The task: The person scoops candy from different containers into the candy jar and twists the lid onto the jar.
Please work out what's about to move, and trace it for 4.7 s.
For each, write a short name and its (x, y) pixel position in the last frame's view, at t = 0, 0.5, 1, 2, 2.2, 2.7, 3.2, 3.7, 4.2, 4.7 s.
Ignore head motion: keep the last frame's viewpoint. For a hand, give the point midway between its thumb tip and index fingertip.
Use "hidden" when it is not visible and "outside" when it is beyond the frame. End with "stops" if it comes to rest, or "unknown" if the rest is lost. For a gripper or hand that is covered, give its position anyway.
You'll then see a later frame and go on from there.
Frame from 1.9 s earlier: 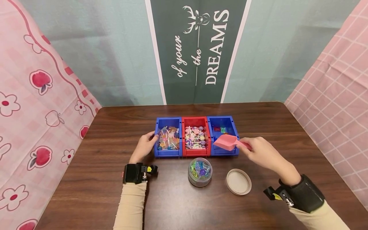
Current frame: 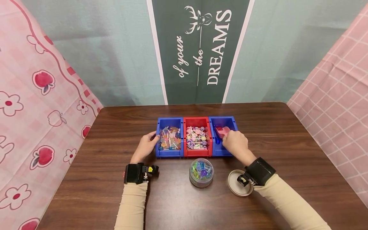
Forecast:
pink plastic scoop: (224, 133) (224, 133) (225, 133) (231, 138) (232, 140) (227, 154) (223, 167) (221, 165) stops
red translucent candy: (219, 128) (219, 129) (220, 127) (222, 131) (222, 132) (213, 146) (208, 164) (207, 166) (206, 165) (203, 165)
right hand: (232, 141) (230, 143) (233, 143) (241, 148) (243, 150) (240, 165) (238, 174) (234, 170) stops

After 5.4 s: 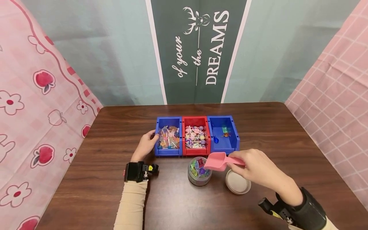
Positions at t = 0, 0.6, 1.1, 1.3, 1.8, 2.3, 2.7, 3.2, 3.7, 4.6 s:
pink plastic scoop: (220, 162) (232, 145) (230, 143) stops
left hand: (160, 133) (161, 131) (180, 137) (190, 147) (198, 164) (202, 170) (202, 172) (202, 170) stops
right hand: (234, 165) (246, 149) (243, 149) (242, 149) (240, 147) (240, 154) (240, 157) (242, 164) (247, 181) (236, 183)

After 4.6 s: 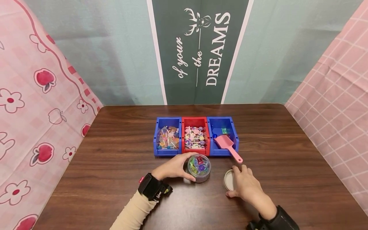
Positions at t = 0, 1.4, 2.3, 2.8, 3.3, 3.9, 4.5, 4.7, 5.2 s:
round beige jar lid: (234, 181) (223, 181) (222, 170) (222, 160) (218, 154) (213, 155) (209, 157) (205, 160) (202, 162)
right hand: (235, 184) (222, 184) (225, 165) (229, 154) (228, 148) (220, 153) (214, 157) (211, 158) (206, 162)

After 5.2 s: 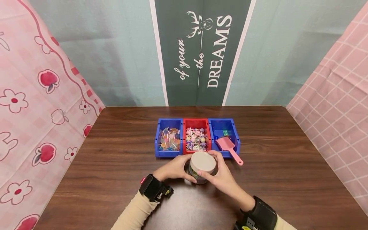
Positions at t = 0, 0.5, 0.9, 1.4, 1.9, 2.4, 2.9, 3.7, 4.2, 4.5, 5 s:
right hand: (207, 164) (204, 166) (202, 167) (200, 168) (201, 166) (203, 169) (201, 168) (203, 171) (202, 171) (203, 171) (206, 170)

